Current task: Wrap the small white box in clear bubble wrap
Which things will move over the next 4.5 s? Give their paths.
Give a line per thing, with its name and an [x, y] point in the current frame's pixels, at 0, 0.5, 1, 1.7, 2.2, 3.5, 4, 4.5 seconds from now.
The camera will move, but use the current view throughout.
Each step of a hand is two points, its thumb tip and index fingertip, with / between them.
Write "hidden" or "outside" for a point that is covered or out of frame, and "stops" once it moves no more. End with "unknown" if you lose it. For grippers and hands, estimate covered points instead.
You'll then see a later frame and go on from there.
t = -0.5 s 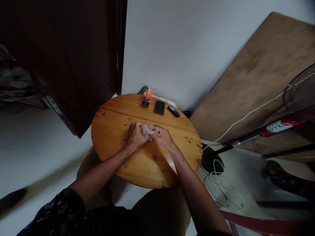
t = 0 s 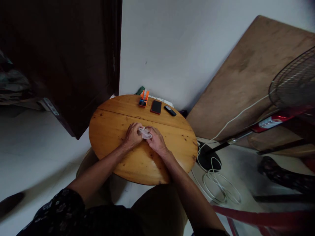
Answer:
right hand: [147, 137]/[143, 131] [146, 132]/[144, 132] [151, 129]/[151, 128] [148, 131]/[147, 136] [147, 131]/[145, 136] [145, 142]/[145, 131] [146, 138]/[150, 125] [147, 126]/[149, 122]

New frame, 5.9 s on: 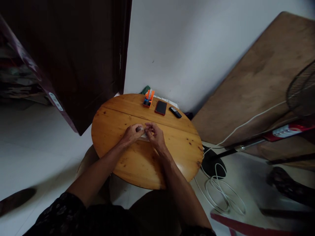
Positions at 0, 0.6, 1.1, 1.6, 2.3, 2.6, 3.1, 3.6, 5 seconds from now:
small white box with red print: hidden hidden hidden [146, 134] [146, 133] [146, 132] [146, 132] [147, 133] [147, 140]
left hand: [144, 130]/[143, 128] [141, 132]/[143, 128] [142, 132]/[143, 129] [141, 133]/[141, 125] [142, 128]/[140, 122] [140, 128]/[140, 123] [139, 130]/[140, 125] [141, 133]/[144, 127] [145, 138]/[147, 123]
right hand: [146, 130]/[144, 125] [145, 132]/[144, 134] [145, 138]/[142, 137] [143, 140]/[144, 124] [149, 134]/[151, 121] [150, 133]/[148, 130] [148, 135]/[147, 130] [151, 129]/[150, 131] [156, 124]/[154, 126]

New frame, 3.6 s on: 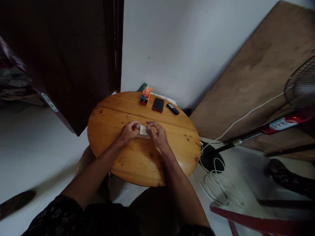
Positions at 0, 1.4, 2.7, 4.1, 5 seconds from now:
small white box with red print: [143, 130] [144, 138] [147, 135] stops
left hand: [138, 131]/[141, 124] [143, 135]/[144, 120] [138, 122]/[136, 119] [127, 121]/[125, 115] [138, 143]/[137, 127]
right hand: [148, 126]/[147, 129] [154, 121]/[152, 123] [156, 123]/[156, 124] [162, 123]/[165, 118] [151, 134]/[149, 126]

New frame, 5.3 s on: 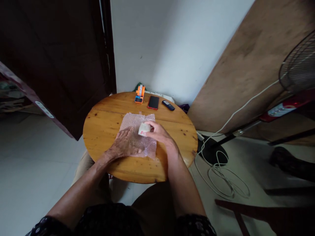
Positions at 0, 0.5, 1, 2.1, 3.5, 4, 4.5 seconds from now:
small white box with red print: [144, 129] [168, 124] [168, 126] [168, 126] [144, 130] [148, 126] [142, 130]
left hand: [139, 150]/[135, 128] [139, 151]/[136, 130] [136, 150]/[135, 131] [137, 133]/[136, 123] [130, 129]/[133, 121] [139, 140]/[142, 123] [136, 133]/[138, 118]
right hand: [144, 133]/[142, 126] [162, 123]/[163, 112] [145, 130]/[144, 124] [146, 129]/[146, 124] [146, 134]/[143, 124] [148, 131]/[147, 122] [143, 135]/[141, 127]

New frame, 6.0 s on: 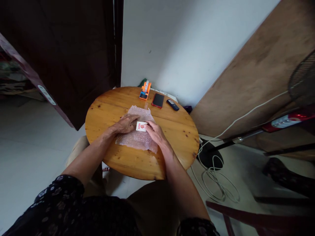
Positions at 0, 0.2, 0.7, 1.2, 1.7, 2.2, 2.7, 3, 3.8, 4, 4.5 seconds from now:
clear bubble wrap sheet: [138, 130] [139, 130] [138, 129] [138, 130] [137, 129] [138, 124] [144, 122] stops
left hand: [135, 126]/[141, 117] [137, 124]/[141, 117] [137, 125]/[141, 118] [135, 125]/[140, 118] [127, 125]/[135, 117] [129, 146]/[136, 138] [137, 123]/[137, 124] [139, 122]/[139, 123] [140, 124]/[139, 125] [140, 124]/[139, 125] [135, 122]/[136, 117]
right hand: [144, 125]/[142, 124] [146, 124]/[145, 119] [143, 132]/[141, 122] [142, 132]/[141, 123] [143, 130]/[142, 119] [153, 120]/[152, 116] [150, 127]/[151, 119] [151, 125]/[151, 122] [151, 124]/[149, 120] [145, 127]/[142, 125] [139, 130]/[140, 127]

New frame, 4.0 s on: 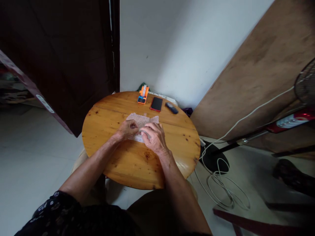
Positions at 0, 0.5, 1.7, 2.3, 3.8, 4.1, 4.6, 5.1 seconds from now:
left hand: [137, 130]/[137, 130] [132, 127]/[133, 122] [129, 129]/[127, 129] [137, 132]/[137, 133] [143, 134]/[145, 135] [142, 135]/[143, 120] [141, 133]/[143, 126] [141, 136]/[147, 131]
right hand: [143, 132]/[139, 131] [137, 136]/[137, 132] [134, 137]/[135, 131] [141, 136]/[139, 127] [147, 129]/[147, 126] [145, 132]/[146, 125] [143, 137]/[140, 122] [150, 129]/[146, 121]

